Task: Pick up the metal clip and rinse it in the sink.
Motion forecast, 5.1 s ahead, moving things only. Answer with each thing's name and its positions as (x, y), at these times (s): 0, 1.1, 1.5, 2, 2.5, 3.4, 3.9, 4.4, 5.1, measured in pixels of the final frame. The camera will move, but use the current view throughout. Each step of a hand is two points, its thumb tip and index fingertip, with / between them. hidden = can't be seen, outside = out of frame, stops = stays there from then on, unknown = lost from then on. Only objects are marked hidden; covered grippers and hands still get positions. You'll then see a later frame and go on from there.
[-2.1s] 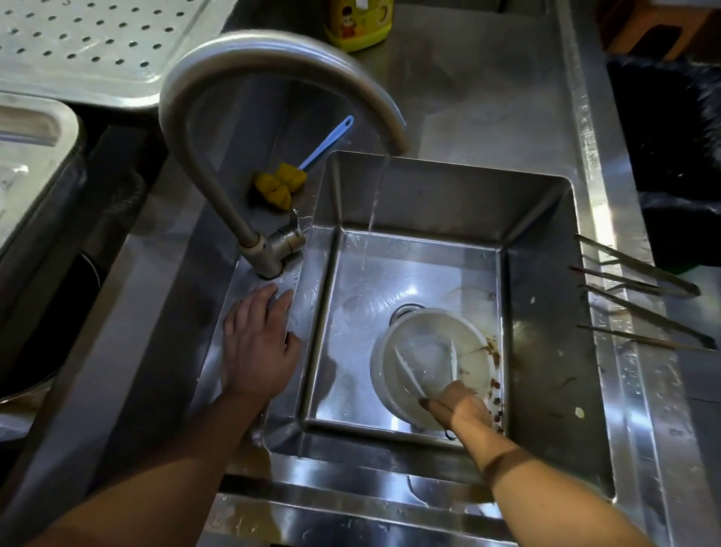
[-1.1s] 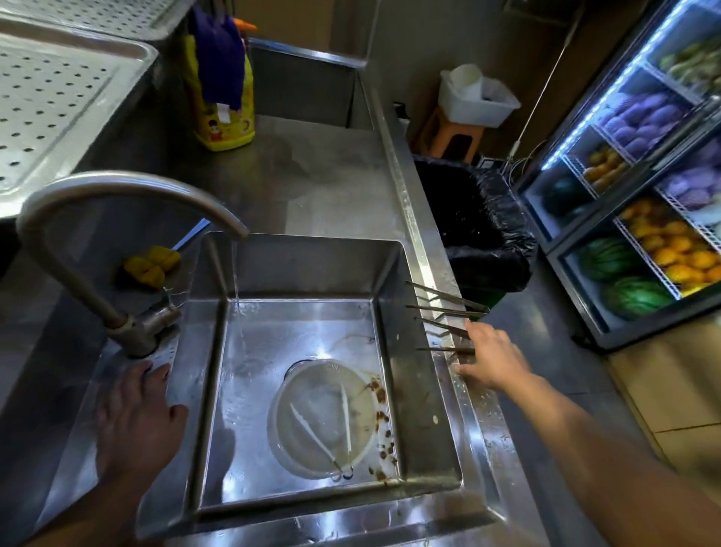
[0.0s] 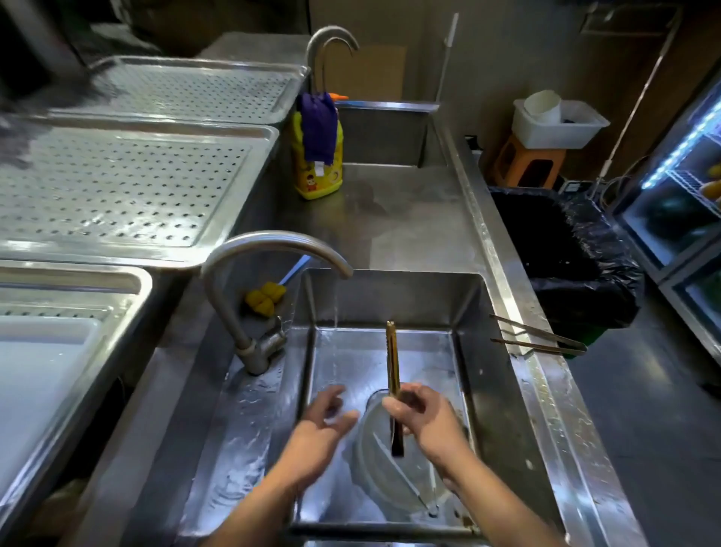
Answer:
metal tongs: (393, 386) (335, 362) (334, 363) (346, 352) (346, 351) (344, 347) (340, 345) (367, 343) (354, 345)
left hand: (355, 420)/(351, 394) (321, 376)/(331, 387) (324, 361)/(340, 382) (339, 346)/(360, 371) (333, 346)/(355, 367) (336, 339)/(356, 361) (337, 339)/(350, 365) (360, 344)/(368, 349) (330, 317)/(341, 322)
right hand: (384, 404)/(388, 398) (346, 322)/(342, 337) (332, 331)/(332, 334) (341, 313)/(337, 333) (341, 325)/(336, 328) (348, 298)/(338, 312) (338, 335)/(327, 311) (363, 351)/(361, 359) (352, 361)/(359, 373)

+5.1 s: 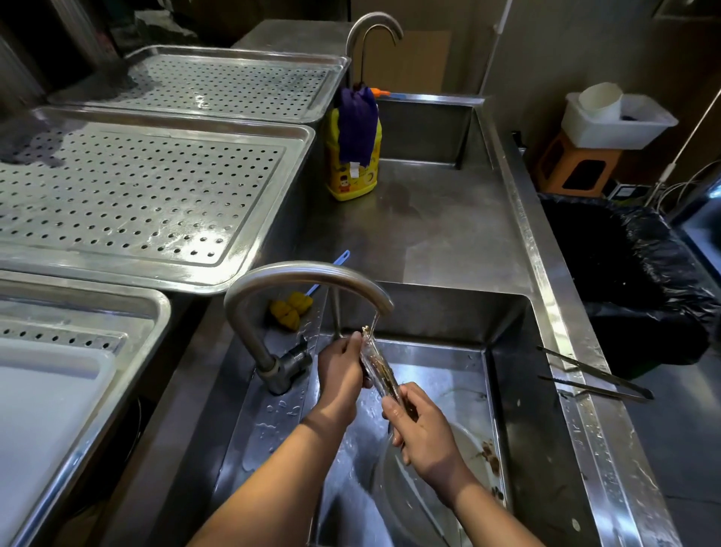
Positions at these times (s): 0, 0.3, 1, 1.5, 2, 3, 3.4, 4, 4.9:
metal tongs: (385, 378) (391, 377) (401, 377) (407, 386) (407, 391) (382, 393) (382, 393) (372, 376) (363, 376)
left hand: (360, 342)/(372, 349) (367, 337)/(378, 348) (374, 343)/(386, 338) (377, 346)/(390, 346) (371, 354)/(381, 349) (392, 375)/(395, 368) (397, 379)/(402, 369) (385, 402)/(392, 353) (369, 404)/(378, 349)
right hand: (384, 399)/(390, 413) (392, 394)/(394, 409) (400, 386)/(398, 397) (414, 387)/(409, 393) (415, 387)/(414, 395) (413, 336)/(402, 356) (397, 334)/(386, 357) (369, 352)/(372, 358) (366, 334)/(365, 338)

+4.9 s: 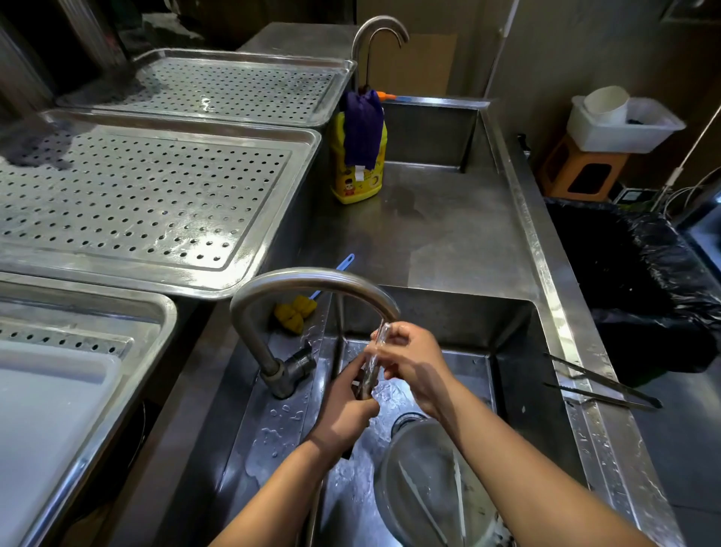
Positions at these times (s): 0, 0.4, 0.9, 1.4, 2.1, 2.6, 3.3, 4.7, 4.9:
metal tongs: (367, 381) (359, 385) (380, 383) (397, 366) (401, 382) (407, 404) (398, 395) (390, 334) (394, 343)
left hand: (373, 410)/(382, 355) (364, 405)/(380, 371) (384, 355)/(389, 361) (392, 355)/(402, 369) (373, 356)/(381, 348) (381, 372)/(391, 378) (375, 367)/(387, 365) (378, 330)/(393, 364) (378, 347)/(388, 361)
right hand: (371, 339)/(370, 344) (355, 351)/(353, 358) (404, 369)/(410, 359) (398, 384)/(395, 375) (405, 409)/(403, 415) (397, 422)/(399, 420) (393, 404)/(390, 410) (381, 316)/(379, 308) (394, 311)/(389, 297)

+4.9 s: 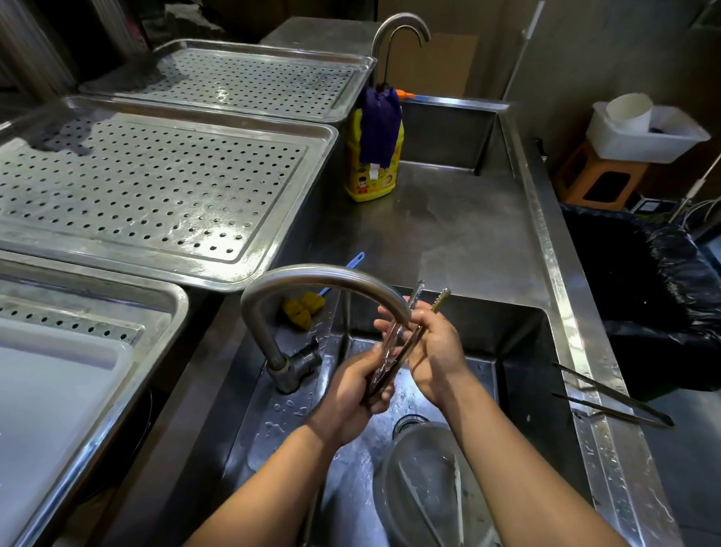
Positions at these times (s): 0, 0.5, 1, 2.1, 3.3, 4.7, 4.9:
metal tongs: (402, 344) (396, 354) (395, 328) (396, 306) (374, 360) (458, 499) (451, 491)
left hand: (386, 347)/(396, 363) (383, 344)/(407, 370) (395, 369)/(406, 337) (389, 353)/(391, 339) (381, 410)/(370, 391) (298, 459)/(298, 418) (298, 461)/(301, 416)
right hand: (404, 312)/(400, 297) (404, 310)/(386, 313) (375, 315)/(374, 326) (376, 310)/(373, 317) (362, 338)/(376, 333) (430, 493)/(447, 486) (427, 487)/(452, 474)

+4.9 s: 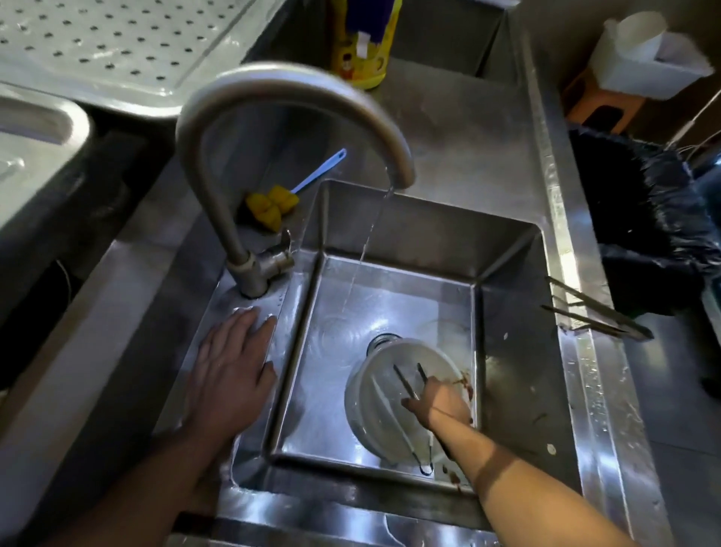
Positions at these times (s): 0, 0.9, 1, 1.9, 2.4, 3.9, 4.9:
metal tongs: (424, 401) (408, 404) stops
metal tongs: (595, 312) (595, 312) (587, 308) (537, 300) (391, 322) (340, 291) (347, 293)
left hand: (266, 367)/(269, 322) (282, 361)/(268, 325) (282, 360)/(267, 322) (282, 363)/(267, 327) (395, 336)/(399, 341) (340, 299)/(339, 284) (344, 317)/(343, 280)
right hand: (401, 397)/(426, 386) (547, 325)/(553, 303) (576, 319)/(594, 292) (533, 320)/(551, 317) (378, 334)/(378, 341) (339, 262)/(341, 266) (342, 276)/(348, 266)

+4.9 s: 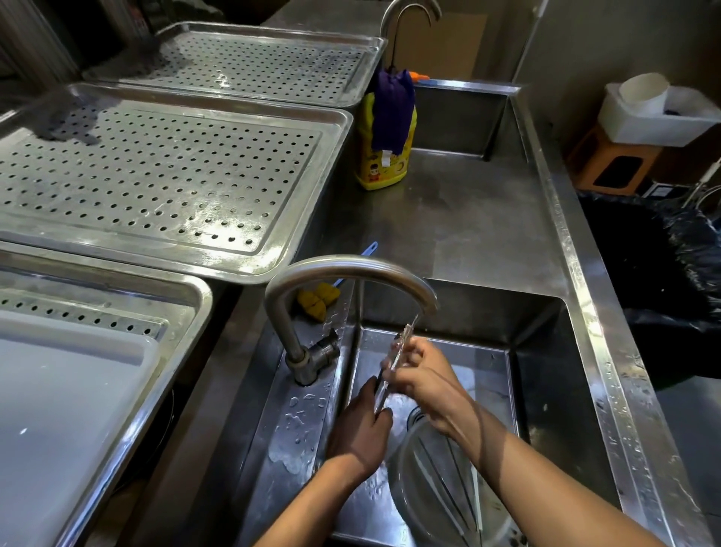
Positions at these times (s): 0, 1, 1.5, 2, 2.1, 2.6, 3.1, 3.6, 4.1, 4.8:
metal tongs: (388, 378) (385, 368) (393, 376) (403, 394) (411, 388) (418, 396) (428, 403) (424, 401) (422, 402) (398, 391)
left hand: (387, 407)/(384, 370) (387, 406)/(393, 364) (389, 413)/(401, 383) (406, 391)/(423, 416) (413, 389)/(429, 417) (402, 357)/(412, 350) (404, 349)/(415, 352) (401, 354)/(414, 350) (402, 342)/(422, 357) (404, 341)/(420, 372)
right hand: (383, 368)/(387, 359) (372, 381)/(375, 367) (399, 336)/(396, 349) (408, 376)/(404, 389) (411, 377)/(407, 392) (417, 378)/(412, 391) (425, 387)/(421, 407) (423, 384)/(421, 404) (418, 380)/(410, 386) (411, 314)/(402, 339)

